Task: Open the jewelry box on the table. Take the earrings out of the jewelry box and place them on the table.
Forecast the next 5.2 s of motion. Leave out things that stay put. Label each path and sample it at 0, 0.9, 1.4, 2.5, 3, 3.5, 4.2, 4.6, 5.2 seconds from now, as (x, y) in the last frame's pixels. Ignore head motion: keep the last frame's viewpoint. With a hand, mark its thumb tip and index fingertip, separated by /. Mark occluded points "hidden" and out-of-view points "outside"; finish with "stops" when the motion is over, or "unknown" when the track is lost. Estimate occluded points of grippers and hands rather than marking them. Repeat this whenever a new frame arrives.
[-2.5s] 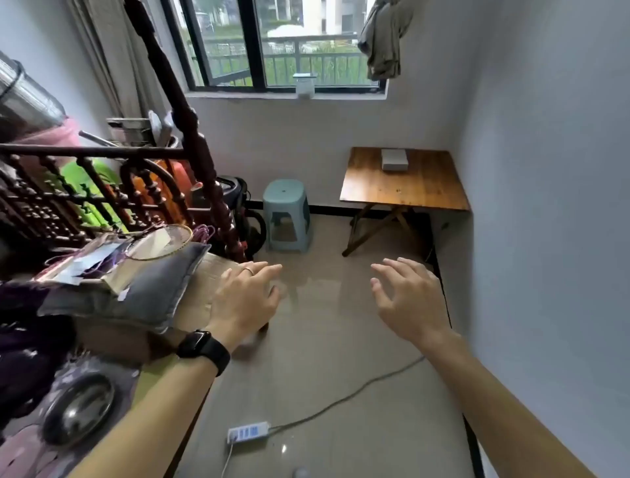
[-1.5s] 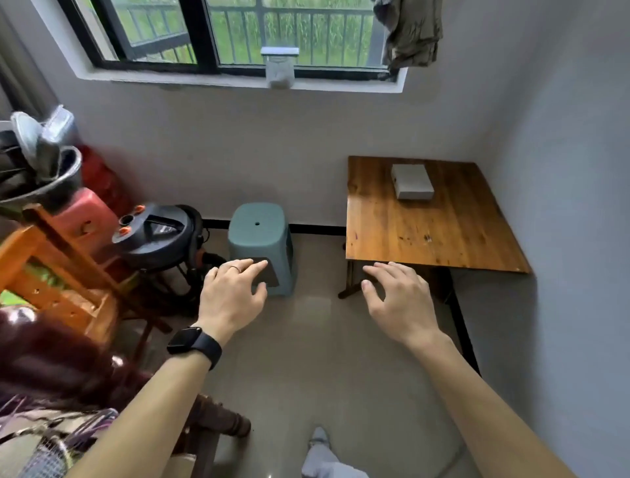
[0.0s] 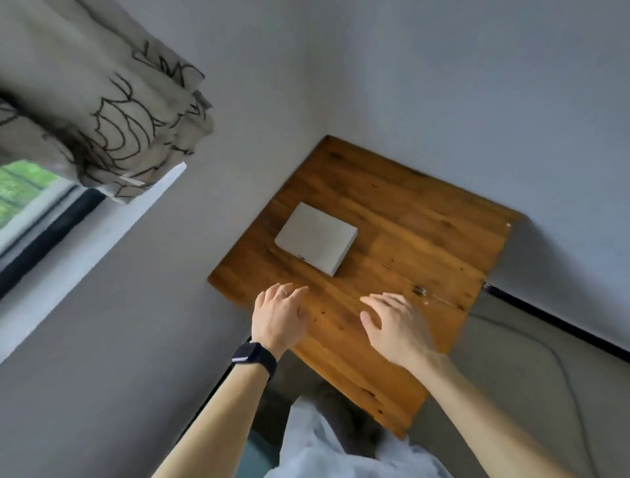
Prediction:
gray jewelry box: (316, 239) (318, 236) (320, 238) (302, 309) (301, 309) (296, 312) (307, 291) (317, 280) (332, 253)
left hand: (300, 305)/(306, 289) (306, 247)/(311, 230) (301, 246)/(308, 233) (277, 338)/(283, 310) (267, 335)/(277, 309) (259, 318)/(264, 292) (274, 256)/(282, 252) (289, 242)/(294, 232) (305, 217)/(307, 208)
right hand: (364, 310)/(361, 296) (315, 265)/(333, 247) (315, 269)/(333, 252) (285, 342)/(311, 335) (284, 344)/(318, 339) (280, 346)/(315, 337) (292, 343)/(322, 330) (291, 335)/(333, 322) (307, 305)/(347, 290)

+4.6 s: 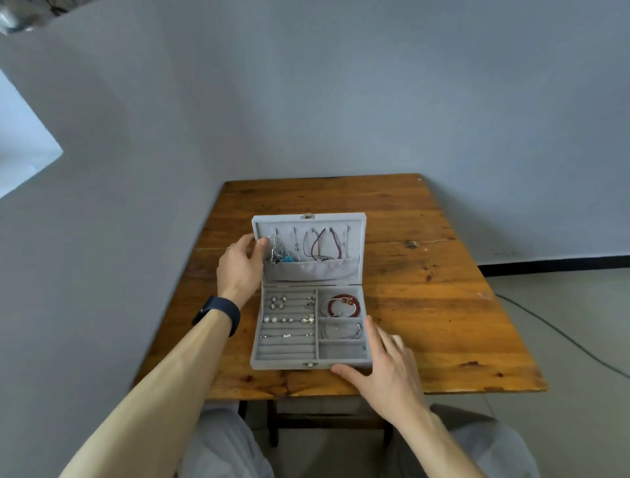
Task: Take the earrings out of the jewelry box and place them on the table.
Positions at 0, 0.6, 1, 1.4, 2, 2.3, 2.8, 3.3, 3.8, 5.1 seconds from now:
gray jewelry box: (310, 292) (305, 262) (307, 260) (305, 263) (309, 268) (308, 263) (308, 254) stops
turquoise feather earring: (277, 254) (277, 254) (277, 254) (277, 217) (277, 207) (269, 198) (274, 283) (295, 356) (318, 367) (174, 441)
turquoise feather earring: (286, 257) (286, 257) (286, 257) (285, 237) (284, 209) (277, 199) (284, 276) (309, 347) (330, 359) (209, 442)
left hand: (263, 236)/(258, 234) (262, 213)/(257, 210) (266, 218)/(256, 218) (279, 214)/(271, 217) (269, 198)/(269, 201) (267, 189)/(266, 188) (283, 256)/(285, 249) (302, 318)/(304, 310) (317, 325)/(321, 321) (192, 408)/(194, 409)
right hand: (335, 360)/(372, 306) (327, 310)/(357, 267) (329, 303)/(355, 270) (311, 207)/(320, 179) (300, 204)/(304, 180) (294, 182)/(299, 166) (288, 240)/(287, 256) (311, 309)/(308, 302) (324, 313)/(326, 303) (216, 392)/(211, 391)

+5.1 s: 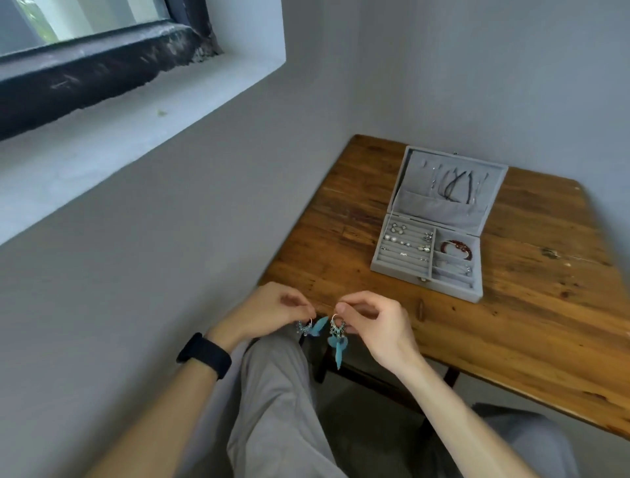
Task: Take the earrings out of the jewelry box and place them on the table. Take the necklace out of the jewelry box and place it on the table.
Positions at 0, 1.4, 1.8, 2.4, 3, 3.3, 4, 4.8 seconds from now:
turquoise feather earring: (311, 327) (313, 269) (314, 272) (307, 266) (304, 268) (305, 271) (309, 270) hidden
turquoise feather earring: (338, 341) (333, 291) (333, 285) (331, 281) (330, 285) (326, 287) (328, 276) (328, 276)
left hand: (318, 311)/(318, 314) (319, 243)/(315, 236) (307, 269)/(311, 260) (307, 273)/(311, 256) (306, 271)/(310, 255) (310, 275)/(313, 257) (315, 273)/(318, 253) (412, 222)/(419, 199)
right hand: (340, 307)/(337, 305) (339, 249)/(347, 241) (327, 285)/(336, 264) (324, 292)/(327, 275) (321, 296)/(326, 278) (318, 287)/(331, 264) (343, 288)/(349, 261) (468, 236)/(463, 216)

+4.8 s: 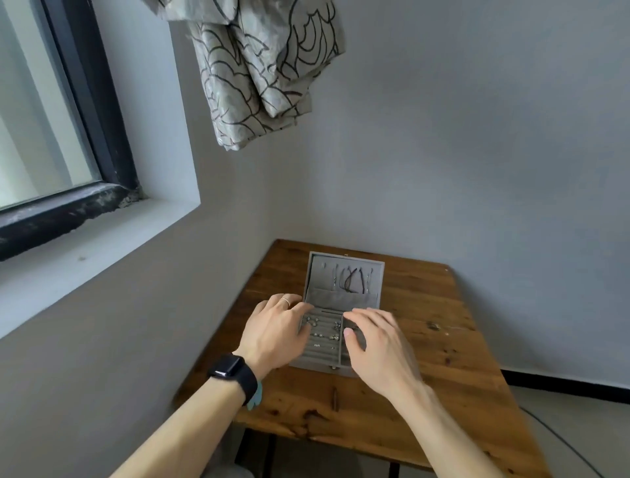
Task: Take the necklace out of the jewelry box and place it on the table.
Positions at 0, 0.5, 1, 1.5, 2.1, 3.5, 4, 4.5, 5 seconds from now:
thin silver chain necklace with pendant: (335, 276) (335, 276) (334, 272) (334, 249) (353, 223) (409, 374) (458, 406) (516, 420) (529, 394)
left hand: (308, 319)/(313, 299) (314, 273)/(307, 247) (317, 270)/(311, 248) (315, 269)/(312, 251) (353, 226)/(357, 210) (390, 316)/(393, 316) (427, 339)/(424, 331) (470, 346)/(466, 340) (481, 335)/(482, 333)
right hand: (348, 326)/(346, 309) (342, 288)/(346, 282) (337, 280)/(341, 282) (346, 245)/(343, 244) (360, 212)/(360, 213) (415, 444)/(404, 440) outside/(470, 475) outside (536, 466)/(533, 466)

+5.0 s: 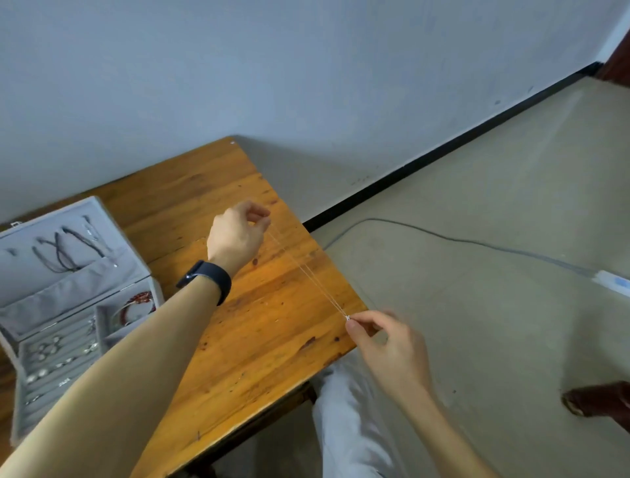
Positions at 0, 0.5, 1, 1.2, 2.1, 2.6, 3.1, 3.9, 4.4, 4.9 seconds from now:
gray jewelry box: (74, 313) (74, 313) (74, 313) (74, 313) (74, 313) (74, 313) (74, 313) (94, 309) (84, 312) (85, 307)
dark cord necklace with round pendant: (52, 254) (52, 254) (52, 254) (52, 254) (52, 254) (52, 254) (52, 254) (38, 264) outside outside
left hand: (266, 214)/(266, 212) (284, 215)/(287, 211) (287, 213)/(288, 213) (286, 213)/(288, 213) (180, 321)/(183, 292) (18, 394)/(21, 353) outside outside outside outside
right hand: (351, 323)/(350, 324) (344, 311)/(348, 306) (349, 316)/(348, 308) (349, 316)/(348, 307) (257, 321)/(251, 300) (87, 348)/(84, 327) (45, 266)/(30, 252) (17, 240)/(23, 245) outside outside

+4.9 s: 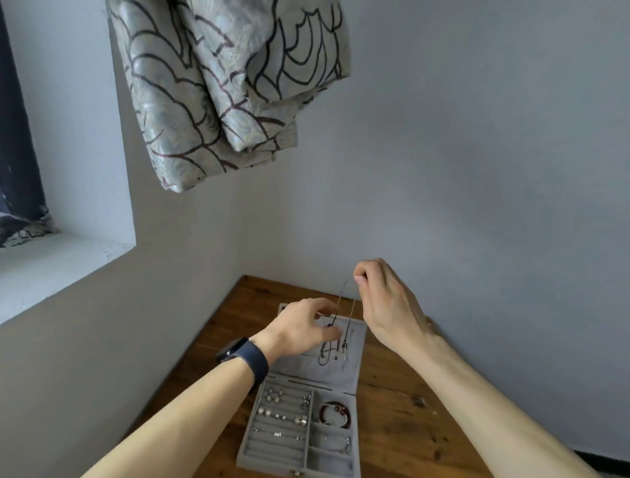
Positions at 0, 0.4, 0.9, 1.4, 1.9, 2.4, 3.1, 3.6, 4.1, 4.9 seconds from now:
dark cord necklace with round pendant: (342, 325) (376, 415) (359, 477) outside outside outside outside outside outside outside
left hand: (342, 328)/(341, 307) (352, 360)/(353, 375) (349, 370)/(347, 378) (310, 392)/(312, 399) (333, 423)/(335, 424) (409, 407)/(405, 402) (452, 408)/(447, 404) (459, 408)/(453, 403) (459, 409)/(451, 403) outside/(386, 444)
right hand: (362, 278)/(359, 280) (403, 391)/(400, 384) outside outside outside outside outside outside outside outside

